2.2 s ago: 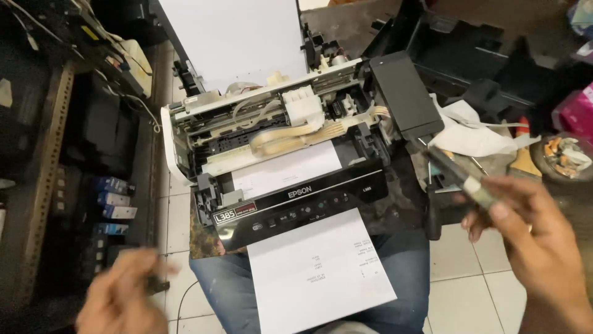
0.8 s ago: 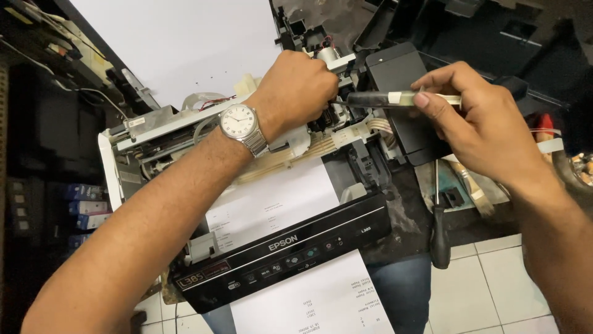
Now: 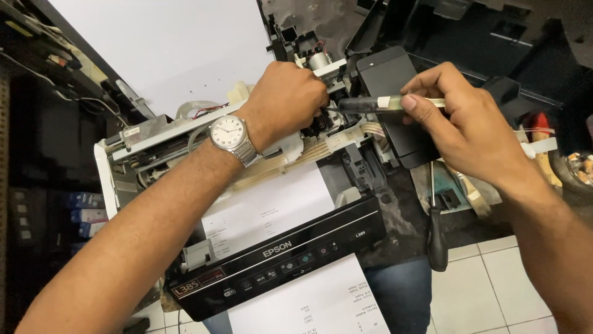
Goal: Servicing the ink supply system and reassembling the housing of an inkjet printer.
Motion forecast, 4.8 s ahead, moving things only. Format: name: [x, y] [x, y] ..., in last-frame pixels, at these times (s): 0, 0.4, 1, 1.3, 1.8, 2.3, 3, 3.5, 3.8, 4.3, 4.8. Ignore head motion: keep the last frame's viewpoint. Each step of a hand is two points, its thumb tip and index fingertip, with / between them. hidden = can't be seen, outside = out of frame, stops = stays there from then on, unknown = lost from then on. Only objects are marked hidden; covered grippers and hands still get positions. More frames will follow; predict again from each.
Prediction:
left hand: [306, 93]/[301, 112] [302, 94]/[300, 111] [310, 97]/[313, 108] [313, 97]/[319, 103] [313, 99]/[320, 102] [315, 97]/[317, 100] [316, 97]/[313, 99] [315, 96]/[318, 98] [315, 96]/[314, 100] [314, 94]/[311, 99] [316, 94]/[317, 97]
right hand: [407, 101]/[407, 95] [406, 101]/[407, 96] [408, 98]/[410, 91] [412, 97]/[418, 86] [412, 97]/[417, 88] [414, 94]/[421, 85] [412, 95]/[419, 93] stops

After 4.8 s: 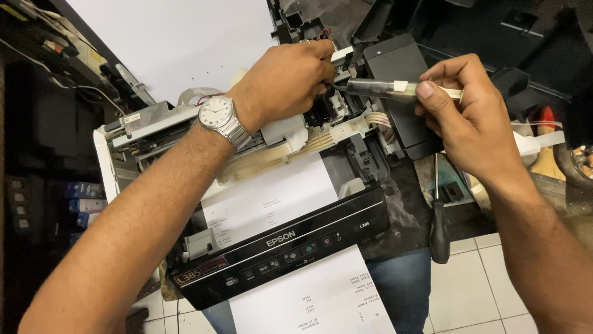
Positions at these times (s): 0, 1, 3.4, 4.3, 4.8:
ink syringe: [402, 88] [401, 88] [397, 229] [392, 255] [392, 255]
white print head carriage: [285, 132] [285, 132] [285, 132] [298, 110] [351, 96]
left hand: [321, 84]/[323, 87] [320, 82]/[323, 86] outside [274, 99]/[287, 117] [348, 62]/[343, 102]
right hand: [420, 86]/[425, 82] [419, 85]/[424, 83] [388, 265]/[397, 233] [377, 213]/[380, 165] [374, 221]/[377, 168]

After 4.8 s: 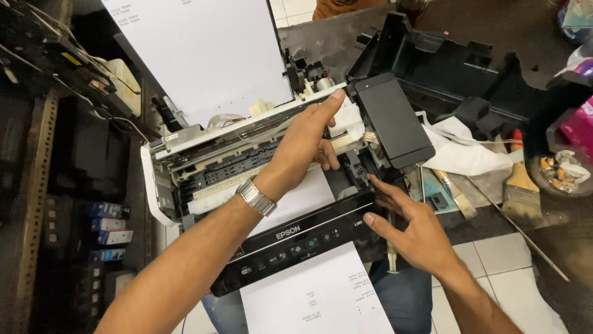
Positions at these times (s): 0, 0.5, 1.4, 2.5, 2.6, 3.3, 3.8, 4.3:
stack of white paper: [204, 54] [204, 54] [204, 54] [204, 54] [204, 54] [204, 54] [204, 54] [199, 38]
left hand: [340, 92]/[340, 123] [138, 188]/[148, 188] [212, 285]/[196, 272] [213, 277]/[196, 264] [213, 277]/[196, 263] [195, 286]/[179, 267] [102, 287]/[120, 286] [121, 6]/outside
right hand: [368, 219]/[371, 176] [352, 204]/[350, 179] [189, 187]/[175, 178] [183, 191]/[173, 179] [183, 191]/[174, 180] [171, 193]/[170, 184] [443, 152]/[443, 147] [527, 238]/[515, 234]

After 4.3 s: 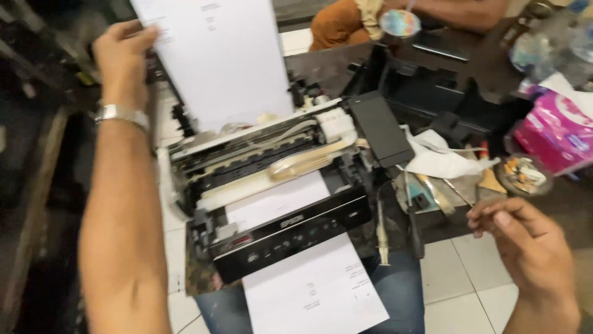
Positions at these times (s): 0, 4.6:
stack of white paper: [221, 58] [442, 135]
left hand: [160, 29]/[146, 19] [237, 315]/[226, 315]
right hand: [496, 216]/[486, 214] [439, 202]/[442, 193]

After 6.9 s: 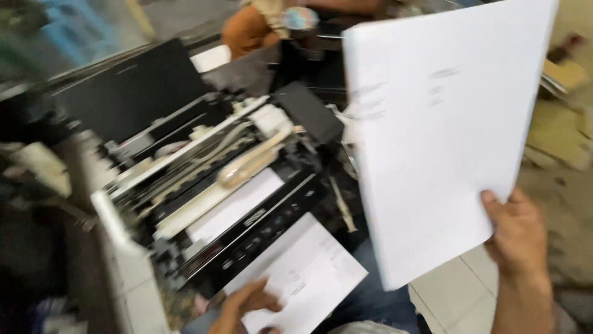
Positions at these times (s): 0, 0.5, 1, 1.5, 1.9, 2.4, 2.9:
stack of white paper: [443, 139] [185, 249] [160, 275] outside outside outside outside
left hand: [290, 322]/[262, 267] outside outside outside outside outside outside
right hand: [483, 195]/[484, 178] [285, 244]/[283, 232] [257, 264]/[245, 258] [7, 170]/outside outside outside outside

